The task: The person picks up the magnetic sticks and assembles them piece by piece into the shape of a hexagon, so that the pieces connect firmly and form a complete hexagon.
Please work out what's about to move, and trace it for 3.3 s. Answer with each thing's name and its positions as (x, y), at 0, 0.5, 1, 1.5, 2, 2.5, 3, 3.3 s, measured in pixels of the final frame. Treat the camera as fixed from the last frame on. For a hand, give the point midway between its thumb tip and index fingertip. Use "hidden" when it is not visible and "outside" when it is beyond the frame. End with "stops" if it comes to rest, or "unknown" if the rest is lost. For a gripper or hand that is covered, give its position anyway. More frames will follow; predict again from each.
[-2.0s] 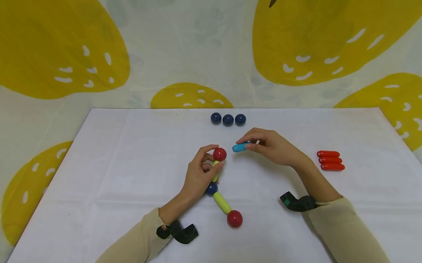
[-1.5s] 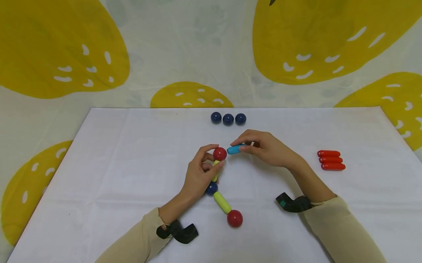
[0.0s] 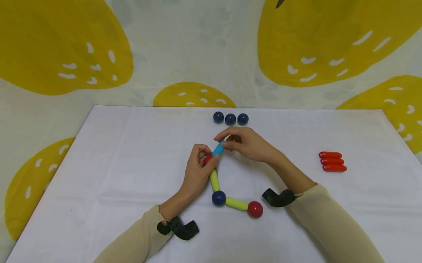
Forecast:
right hand: (224, 143) (225, 143) (225, 144) (231, 138) (249, 122) stops

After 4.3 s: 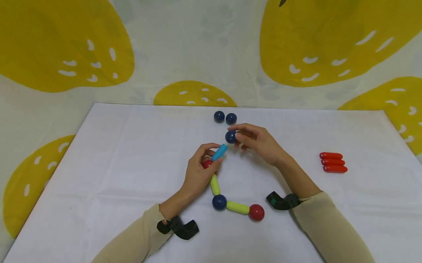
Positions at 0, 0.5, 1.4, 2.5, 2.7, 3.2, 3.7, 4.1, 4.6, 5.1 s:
dark blue magnetic ball: (231, 137) (230, 141) (226, 144) stops
red magnetic stick: (331, 156) (331, 156) (331, 156) (331, 156) (331, 156) (331, 156) (331, 156) (332, 154) (331, 153) (327, 145)
right hand: (237, 133) (236, 137) (232, 141) (271, 131) (292, 133) (337, 141) (344, 149) (342, 152) (340, 151) (335, 144)

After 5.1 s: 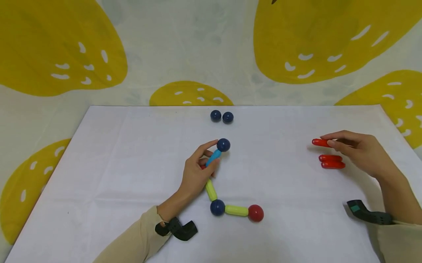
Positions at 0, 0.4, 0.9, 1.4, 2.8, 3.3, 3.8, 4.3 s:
light blue magnetic stick: (214, 157) (214, 158) (214, 158) (214, 158) (206, 160) (202, 167) stops
dark blue magnetic ball: (224, 145) (223, 145) (224, 145) (223, 146) (213, 148) (207, 150) stops
red magnetic stick: (323, 143) (297, 140) (274, 138) (254, 144) (228, 145) (221, 146) stops
right hand: (332, 141) (305, 139) (281, 137) (260, 141) (234, 143) (227, 144) (226, 143) (233, 131)

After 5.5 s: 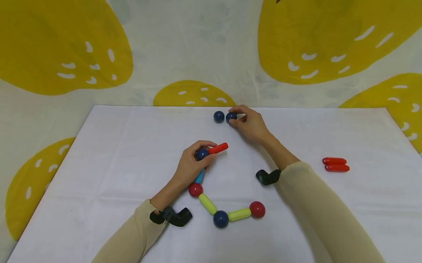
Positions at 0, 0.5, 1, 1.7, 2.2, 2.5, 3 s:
red magnetic stick: (218, 148) (213, 143) (212, 143) (213, 144) stops
dark blue magnetic ball: (231, 118) (237, 119) (230, 132) (227, 138) stops
left hand: (219, 151) (214, 146) (213, 145) (215, 146) stops
right hand: (235, 116) (241, 118) (235, 131) (231, 139) stops

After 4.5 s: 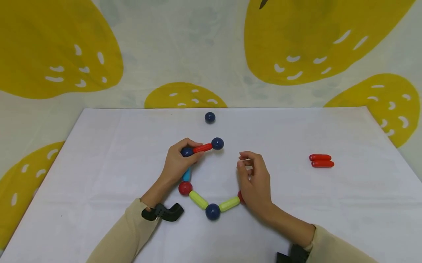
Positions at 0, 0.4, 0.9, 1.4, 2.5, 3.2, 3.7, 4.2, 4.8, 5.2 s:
magnetic chain with lime sticks and red and blue balls: (212, 212) (216, 209) (219, 206) stops
dark blue magnetic ball: (187, 152) (184, 152) (183, 154) (181, 156) (182, 155) (182, 155) (182, 155) (183, 155) (182, 155) (182, 161)
dark blue magnetic ball: (218, 143) (214, 144) (212, 142) stops
red magnetic stick: (320, 157) (320, 157) (320, 157) (320, 157) (320, 156) (320, 146) (273, 141) (242, 146) (226, 147) (224, 147)
right hand: (244, 159) (243, 154) (244, 146) (288, 142) (329, 155) (328, 145) (279, 139) (247, 144) (231, 146) (228, 145)

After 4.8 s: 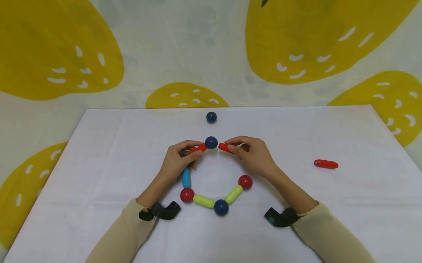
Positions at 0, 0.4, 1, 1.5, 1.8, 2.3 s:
magnetic chain with lime sticks and red and blue balls: (222, 207) (222, 208) (224, 211) (227, 213) (230, 214) (231, 214)
light blue magnetic stick: (186, 177) (186, 179) (185, 185) (184, 190) (186, 196) (186, 198)
dark blue magnetic ball: (183, 156) (183, 161) (183, 170) (180, 175) (179, 180) (178, 182)
red magnetic stick: (197, 150) (199, 151) (192, 162) (190, 165) (188, 168) (186, 170)
dark blue magnetic ball: (211, 142) (211, 143) (204, 147) (201, 149) (197, 152) (194, 152)
red magnetic stick: (228, 148) (225, 148) (219, 149) (216, 151) (213, 152) (211, 151)
right hand: (232, 147) (229, 145) (223, 146) (220, 146) stops

